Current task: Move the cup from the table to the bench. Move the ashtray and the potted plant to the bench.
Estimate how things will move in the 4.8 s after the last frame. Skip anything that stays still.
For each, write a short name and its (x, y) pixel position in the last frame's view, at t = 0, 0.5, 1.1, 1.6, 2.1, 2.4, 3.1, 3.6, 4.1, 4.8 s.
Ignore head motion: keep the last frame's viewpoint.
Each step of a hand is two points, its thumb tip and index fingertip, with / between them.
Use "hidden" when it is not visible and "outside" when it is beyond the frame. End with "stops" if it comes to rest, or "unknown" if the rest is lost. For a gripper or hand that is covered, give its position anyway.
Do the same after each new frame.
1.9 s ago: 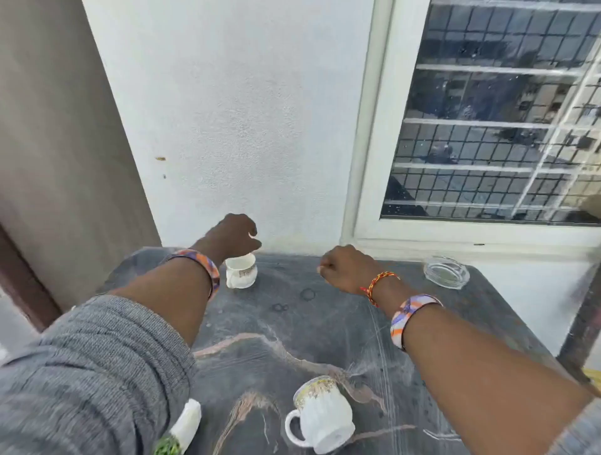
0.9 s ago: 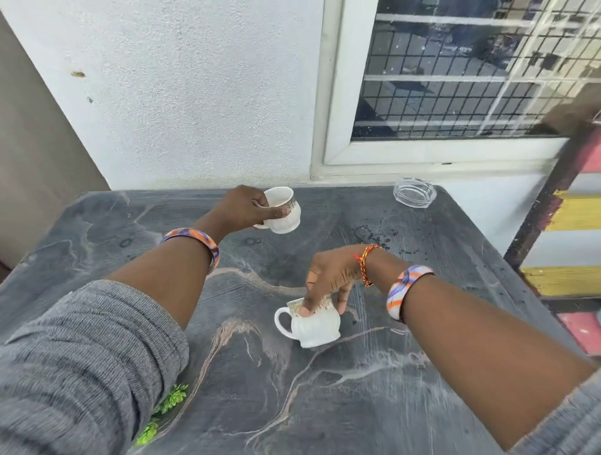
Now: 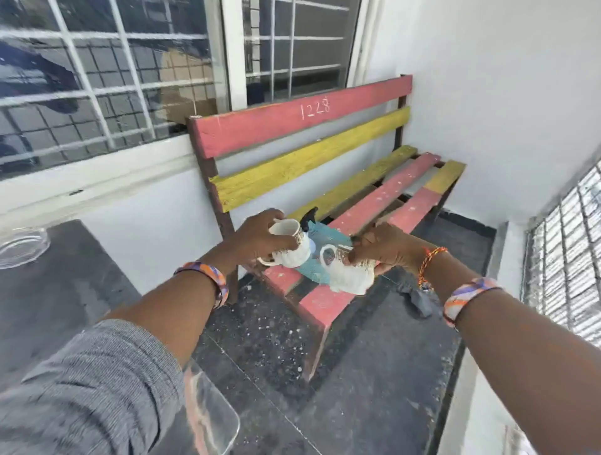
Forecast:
white cup with gold trim: (290, 244) (368, 192) (353, 194) (355, 214) (354, 221) (355, 213) hidden hidden hidden hidden
white cup with gold trim: (351, 270) (412, 222) (379, 205) (367, 207) (364, 210) (366, 206) hidden hidden hidden hidden
clear glass ashtray: (21, 248) (21, 248) (21, 248) (21, 248) (21, 248) (21, 248) (21, 248) (21, 248) (21, 248) outside
left hand: (301, 244)/(291, 220) (377, 197)/(366, 183) (361, 194)/(351, 185) (356, 208)/(356, 206) (352, 217)/(357, 213) (354, 214)/(357, 206) (303, 219)/(302, 218) (183, 261)/(179, 254) (31, 262)/(14, 262) outside
right hand: (345, 260)/(356, 262) (406, 217)/(410, 202) (391, 203)/(390, 203) (368, 205)/(366, 200) (361, 209)/(363, 203) (366, 202)/(365, 194) (318, 208)/(320, 208) (188, 246)/(184, 250) (43, 241)/(58, 232) outside/(13, 273)

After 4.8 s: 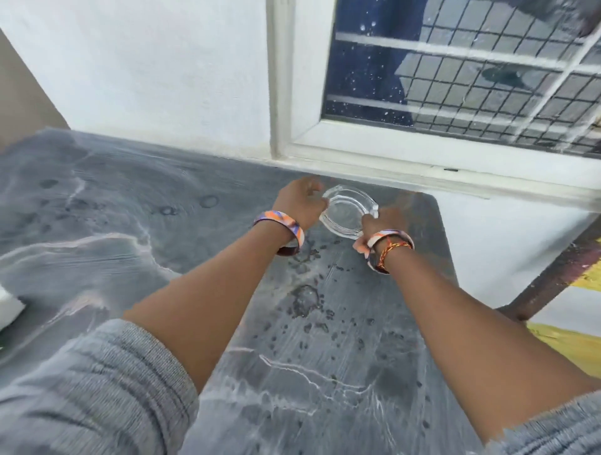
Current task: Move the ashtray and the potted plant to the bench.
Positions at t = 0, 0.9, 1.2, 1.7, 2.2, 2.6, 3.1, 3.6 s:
clear glass ashtray: (348, 212) (154, 244) (201, 245) (534, 382) outside outside outside outside
small green plant in white pot: (8, 310) outside (88, 279) (421, 290) outside outside outside outside
left hand: (323, 201)/(319, 190) (2, 303)/outside (93, 238)/(106, 235) (374, 259)/(379, 298) outside outside outside outside
right hand: (366, 216)/(367, 220) (197, 246)/(192, 255) (252, 254)/(241, 259) (556, 388)/(549, 399) outside outside outside outside

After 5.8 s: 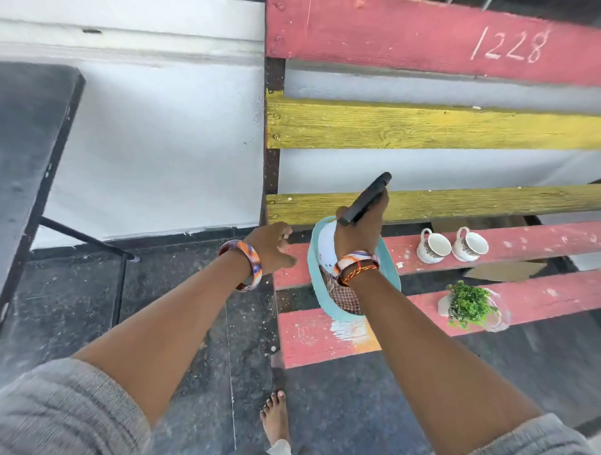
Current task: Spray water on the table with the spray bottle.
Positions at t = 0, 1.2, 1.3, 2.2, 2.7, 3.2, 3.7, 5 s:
white spray bottle with black trigger: (336, 239) outside outside outside outside outside outside hidden
left hand: (296, 261)/(290, 230) outside outside outside outside outside outside unknown
right hand: (345, 210)/(378, 183) outside outside outside outside outside outside unknown

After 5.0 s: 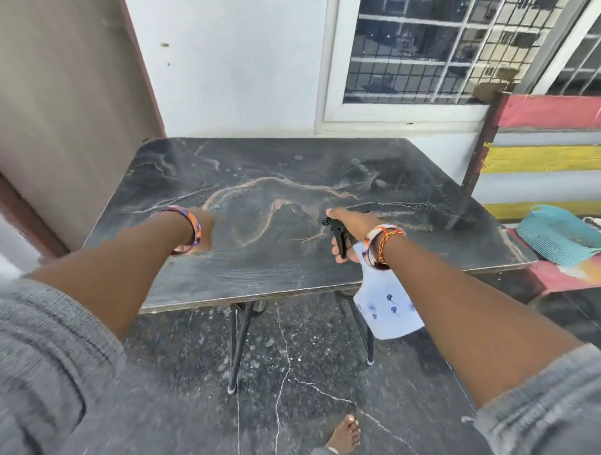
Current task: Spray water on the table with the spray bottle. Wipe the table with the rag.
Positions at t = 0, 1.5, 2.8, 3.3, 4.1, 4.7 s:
white spray bottle with black trigger: (384, 296) (531, 298) hidden hidden (538, 223) (538, 223)
left hand: (187, 243)/(185, 241) (392, 210)/(388, 216) unknown
right hand: (322, 210)/(327, 229) (514, 208)/(512, 225) unknown

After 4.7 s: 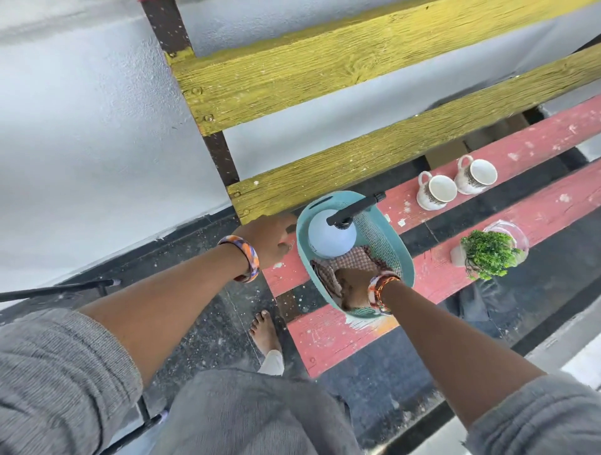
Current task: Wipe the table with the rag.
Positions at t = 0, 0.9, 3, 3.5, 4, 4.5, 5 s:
red checkered rag: (346, 269) (397, 274) hidden hidden hidden hidden hidden
left hand: (289, 241)/(297, 215) (388, 334)/(369, 246) unknown
right hand: (340, 297)/(337, 281) (394, 224)/(425, 251) unknown

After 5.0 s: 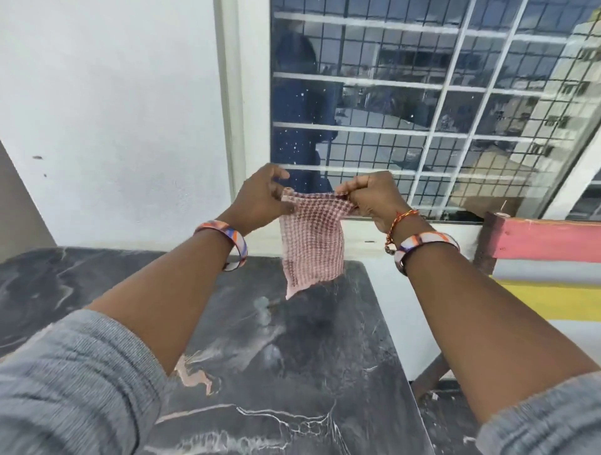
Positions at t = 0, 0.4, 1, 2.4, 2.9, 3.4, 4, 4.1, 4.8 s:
red checkered rag: (313, 239) (321, 326) (212, 324) (250, 285) (356, 289) (377, 344) (222, 350) (226, 354) (411, 453)
left hand: (296, 212)/(291, 185) (252, 296)/(254, 289) (150, 301)/(164, 285) (213, 269)/(212, 268) (280, 269)/(285, 262) (286, 290)/(289, 288) (165, 307)/(169, 298) (168, 310)/(176, 296) (272, 353)/(310, 337)
right hand: (351, 204)/(338, 199) (344, 302)/(336, 300) (186, 317)/(187, 299) (230, 273)/(225, 261) (360, 269)/(369, 273) (376, 318)/(391, 319) (195, 338)/(198, 315) (202, 340)/(204, 318) (415, 400)/(428, 416)

